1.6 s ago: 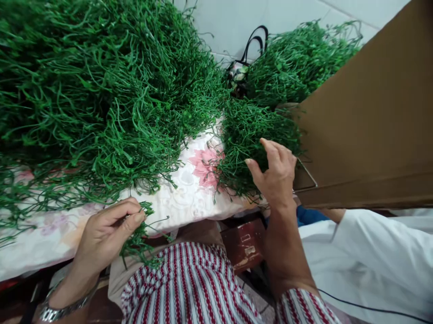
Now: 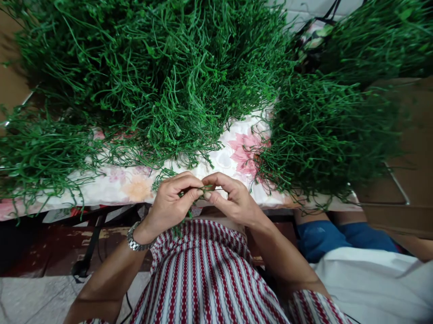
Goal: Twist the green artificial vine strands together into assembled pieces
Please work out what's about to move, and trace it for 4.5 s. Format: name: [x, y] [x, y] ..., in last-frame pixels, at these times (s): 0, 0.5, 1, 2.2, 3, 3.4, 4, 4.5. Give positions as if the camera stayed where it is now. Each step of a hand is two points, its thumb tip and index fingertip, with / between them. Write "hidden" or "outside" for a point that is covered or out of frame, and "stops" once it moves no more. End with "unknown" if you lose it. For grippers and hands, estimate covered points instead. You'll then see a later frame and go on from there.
green artificial vine sprig bunch: [188, 205] [193, 204] [192, 201] [194, 197] [193, 197] [194, 211] [195, 226] [190, 205]
left hand: [201, 189]/[203, 194] [205, 193]/[201, 199] [196, 176]/[192, 177] [191, 197]/[190, 202] [194, 197]/[191, 203] [191, 209]/[181, 219] [193, 218]/[182, 232] [194, 206]/[182, 217]
right hand: [206, 194]/[202, 188] [205, 203]/[205, 203] [263, 164]/[255, 168] [199, 201]/[199, 197] [200, 198]/[197, 196] [200, 210]/[205, 217] [204, 218]/[207, 226] [204, 205]/[203, 212]

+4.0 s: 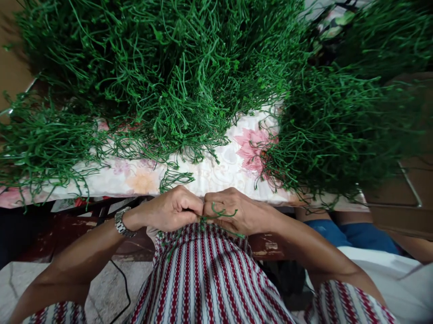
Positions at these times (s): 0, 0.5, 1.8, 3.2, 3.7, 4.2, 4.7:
green artificial vine sprig bunch: [202, 221] [196, 200] [206, 228] [199, 186] [198, 188] stops
left hand: [199, 213]/[188, 226] [201, 200]/[189, 211] [197, 217]/[188, 231] [196, 186]/[200, 183] [199, 190]/[199, 193] [197, 184]/[194, 185] [196, 187]/[193, 190]
right hand: [210, 213]/[213, 221] [211, 201]/[209, 207] [224, 225]/[228, 236] [203, 190]/[202, 190] [200, 197]/[207, 202] [202, 190]/[202, 196] [200, 193]/[202, 200]

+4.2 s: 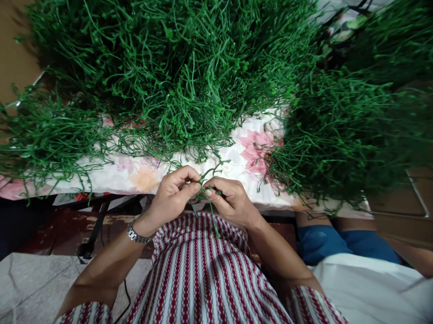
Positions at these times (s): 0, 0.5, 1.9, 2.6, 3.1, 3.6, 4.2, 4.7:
green artificial vine sprig bunch: [203, 190] [201, 191] [210, 224] [201, 197] [205, 190] [203, 194] [195, 206] [200, 215]
left hand: [201, 185]/[197, 185] [200, 188]/[196, 191] [211, 226]/[200, 233] [209, 186]/[205, 196] [204, 192]/[208, 195] [204, 183]/[205, 186] [206, 185]/[196, 196] [214, 193]/[200, 204]
right hand: [206, 191]/[205, 197] [203, 193]/[205, 200] [217, 227]/[225, 230] [206, 195]/[209, 194] [207, 190]/[207, 193] [209, 190]/[209, 197] [205, 206]/[203, 212] [215, 218]/[214, 220]

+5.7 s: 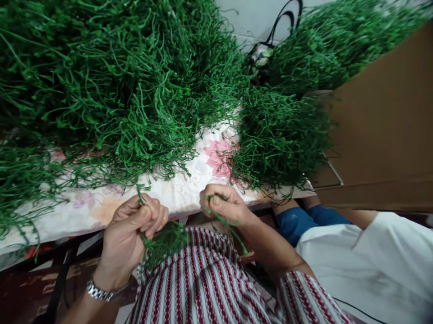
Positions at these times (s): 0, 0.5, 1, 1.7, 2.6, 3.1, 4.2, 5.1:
green artificial vine sprig bunch: [161, 241] [171, 224] [170, 210] [168, 219] [167, 225] [168, 226] [154, 230] [174, 215]
small green vine strands: [223, 221] [203, 200] [197, 201] [200, 214] [191, 195] [193, 206] [199, 199] [199, 200]
left hand: [147, 201]/[145, 215] [176, 198]/[183, 188] [178, 201]/[178, 208] [175, 211]/[173, 223] [182, 203]/[183, 203] [182, 201]/[182, 199] [161, 187]/[158, 201] [187, 197]/[188, 201]
right hand: [214, 208]/[211, 218] [198, 201]/[203, 208] [191, 202]/[195, 209] [192, 214]/[200, 223] [184, 194]/[179, 190] [179, 211]/[179, 207] [195, 196]/[194, 202] [195, 202]/[191, 201]

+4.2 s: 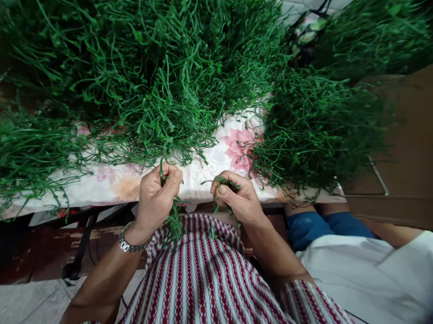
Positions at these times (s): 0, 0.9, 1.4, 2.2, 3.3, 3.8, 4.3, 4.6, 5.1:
green artificial vine sprig bunch: [172, 212] [191, 200] [190, 199] [185, 208] [183, 199] [186, 207] [192, 211] [189, 209] [185, 209]
small green vine strands: [221, 187] [217, 189] [211, 190] [210, 214] [254, 192] hidden hidden hidden hidden
left hand: [182, 170]/[177, 184] [207, 184]/[207, 188] [197, 188]/[202, 192] [191, 185]/[193, 189] [169, 168]/[167, 167] [187, 178]/[186, 175] [211, 185]/[204, 187] [213, 195]/[207, 192] [207, 193]/[202, 194]
right hand: [217, 184]/[214, 190] [213, 190]/[209, 189] [212, 191]/[207, 189] [214, 217]/[211, 224] [256, 188]/[251, 193] [339, 128]/[358, 101] [249, 190]/[244, 186] [210, 198]/[203, 188] [208, 197]/[209, 196]

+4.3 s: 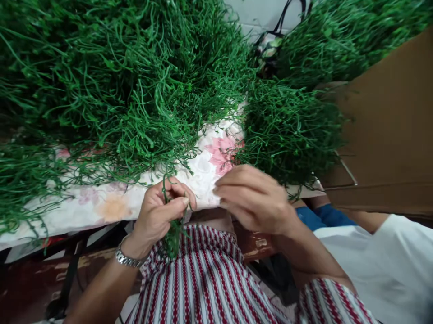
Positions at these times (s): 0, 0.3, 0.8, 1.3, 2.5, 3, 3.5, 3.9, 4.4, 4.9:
green artificial vine sprig bunch: [173, 225] [170, 224] [169, 223] [171, 225] [167, 223] [147, 229] [149, 223] [159, 209] [162, 228] [168, 221]
left hand: [190, 196]/[184, 199] [192, 206]/[189, 203] [189, 204]/[185, 206] [174, 209]/[177, 211] [177, 199]/[178, 197] [149, 180]/[161, 181] [137, 179]/[141, 157] [154, 217]/[159, 209] [149, 207]/[151, 210] [159, 214]/[161, 217]
right hand: [224, 197]/[218, 194] [191, 209]/[182, 200] [191, 208]/[192, 206] [187, 213]/[196, 221] [350, 121]/[364, 105] [168, 219]/[162, 200] [157, 211]/[163, 214] [161, 201]/[168, 203] [160, 216]/[159, 206] [168, 212]/[164, 211]

